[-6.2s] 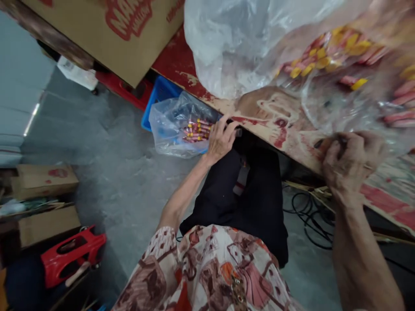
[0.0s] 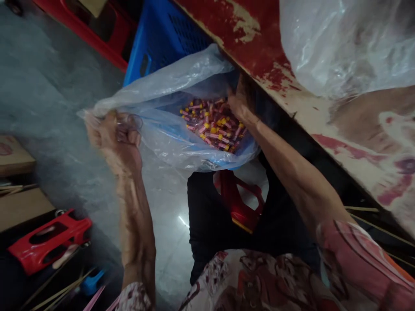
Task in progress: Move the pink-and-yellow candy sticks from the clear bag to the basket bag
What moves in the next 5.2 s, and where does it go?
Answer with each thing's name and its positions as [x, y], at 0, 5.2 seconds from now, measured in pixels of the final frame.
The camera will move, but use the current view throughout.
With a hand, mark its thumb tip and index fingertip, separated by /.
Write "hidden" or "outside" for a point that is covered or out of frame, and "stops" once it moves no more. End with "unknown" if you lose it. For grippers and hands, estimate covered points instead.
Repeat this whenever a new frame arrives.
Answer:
left hand: [107, 108]/[105, 124] [368, 101]/[363, 88]
right hand: [226, 87]/[232, 76] outside

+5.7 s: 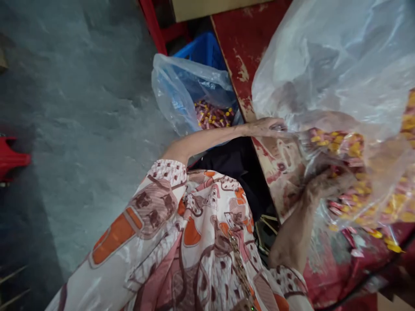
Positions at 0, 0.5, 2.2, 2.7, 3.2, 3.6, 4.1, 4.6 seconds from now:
small clear plastic tube: [280, 129] [278, 130] [306, 165] hidden hidden hidden hidden hidden
pink candy stick with yellow cap: hidden hidden hidden hidden hidden [332, 158] [315, 171] [312, 170]
left hand: [282, 136]/[284, 134] [284, 137]/[282, 132] [320, 172]/[300, 165] [294, 152]/[292, 151] [253, 112]/[250, 108] [299, 145]/[295, 139] [319, 172]/[312, 167] [321, 172]/[307, 168]
right hand: [331, 170]/[336, 163] [325, 167]/[322, 164] unknown

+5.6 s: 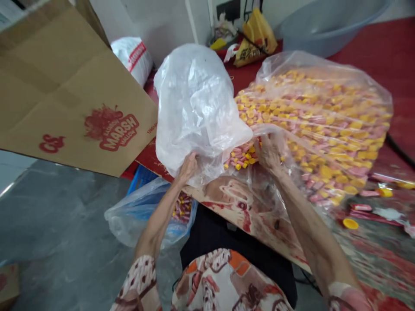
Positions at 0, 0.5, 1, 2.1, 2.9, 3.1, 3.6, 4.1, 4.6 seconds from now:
pink candy stick with yellow cap: hidden hidden hidden [255, 184] [255, 203] [243, 196] [230, 192] [210, 168] [212, 205]
pink candy stick with yellow cap: hidden hidden hidden hidden hidden hidden [263, 188] [265, 183] [241, 188]
right hand: [257, 142]/[255, 136] [248, 144]/[248, 141] unknown

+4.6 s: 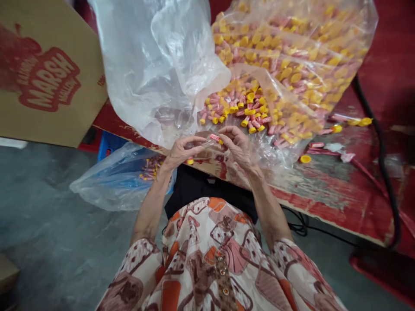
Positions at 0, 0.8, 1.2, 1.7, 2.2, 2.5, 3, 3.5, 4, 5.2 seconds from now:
pink candy stick with yellow cap: [217, 139] [213, 146] [214, 147] [214, 149] [217, 149] [226, 146] [159, 164] hidden hidden hidden
pink candy stick with yellow cap: hidden [252, 125] [246, 126] [239, 132] [238, 129] [242, 130] [212, 134] [209, 140] [211, 140] hidden
left hand: [204, 148]/[204, 143] [216, 145]/[210, 144] [218, 143]/[214, 143] [214, 151]/[213, 147] [216, 151]/[215, 150] [227, 147]/[225, 146] [160, 161]/[160, 160] unknown
right hand: [218, 134]/[220, 135] [251, 131]/[249, 119] [246, 133]/[243, 124] [239, 134]/[236, 130] [241, 131]/[236, 127] [243, 132]/[239, 128] [217, 138]/[211, 136] [208, 141]/[205, 141] [216, 139]/[213, 134] [220, 140]/[216, 139]

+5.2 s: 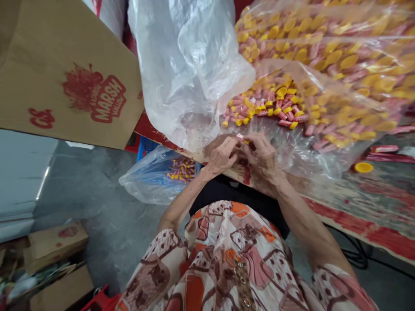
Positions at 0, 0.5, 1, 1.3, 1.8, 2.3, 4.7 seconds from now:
pink candy stick with yellow cap: hidden hidden [209, 144] [227, 156] [249, 169] [227, 159] hidden
pink candy stick with yellow cap: [242, 138] [233, 143] [240, 136] [241, 143] [259, 151] [232, 140] hidden
left hand: [232, 152]/[240, 148] [196, 122]/[195, 118] [215, 127]/[211, 127] [237, 140]/[234, 138] [257, 150]/[253, 147] [231, 143]/[231, 138] [200, 128]/[200, 118]
right hand: [242, 142]/[239, 141] [235, 148]/[228, 144] [240, 136]/[238, 138] [245, 133]/[245, 128] [268, 117]/[251, 125] [283, 123]/[277, 116] [230, 149]/[238, 144]

